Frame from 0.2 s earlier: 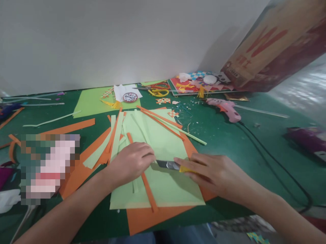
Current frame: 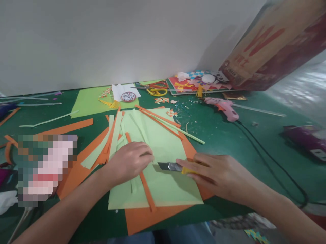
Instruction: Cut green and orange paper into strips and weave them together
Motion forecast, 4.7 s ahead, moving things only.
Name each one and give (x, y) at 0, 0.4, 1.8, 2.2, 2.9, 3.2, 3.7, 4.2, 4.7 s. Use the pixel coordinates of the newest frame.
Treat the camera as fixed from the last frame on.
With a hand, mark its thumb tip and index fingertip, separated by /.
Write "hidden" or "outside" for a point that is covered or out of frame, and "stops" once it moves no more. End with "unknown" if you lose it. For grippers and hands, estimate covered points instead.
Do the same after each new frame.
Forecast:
yellow utility knife: (179, 168) (177, 167) (173, 175) (172, 174) (169, 163) (168, 163) (171, 169) (172, 166) (169, 163)
left hand: (151, 157)/(153, 160) (152, 158)/(154, 160) (147, 162)/(153, 162) (147, 163)/(153, 163) (147, 163)/(151, 164) (143, 147)/(148, 142) (145, 150)/(149, 146) (145, 152)/(151, 149) (145, 152)/(150, 150)
right hand: (192, 172)/(177, 163) (187, 172)/(175, 163) (182, 182)/(171, 169) (181, 180)/(170, 168) (174, 167)/(166, 156) (173, 167)/(167, 157) (177, 174)/(169, 161) (177, 171)/(169, 159) (173, 166)/(166, 155)

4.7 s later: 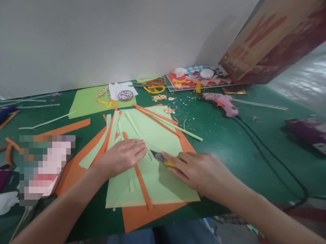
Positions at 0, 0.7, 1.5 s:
yellow utility knife: (166, 161) (162, 154) (161, 154)
left hand: (141, 151)/(147, 149) (141, 151)/(146, 150) (145, 157)/(150, 156)
right hand: (170, 164)/(163, 154) (166, 158)/(160, 148) (166, 158)/(159, 148)

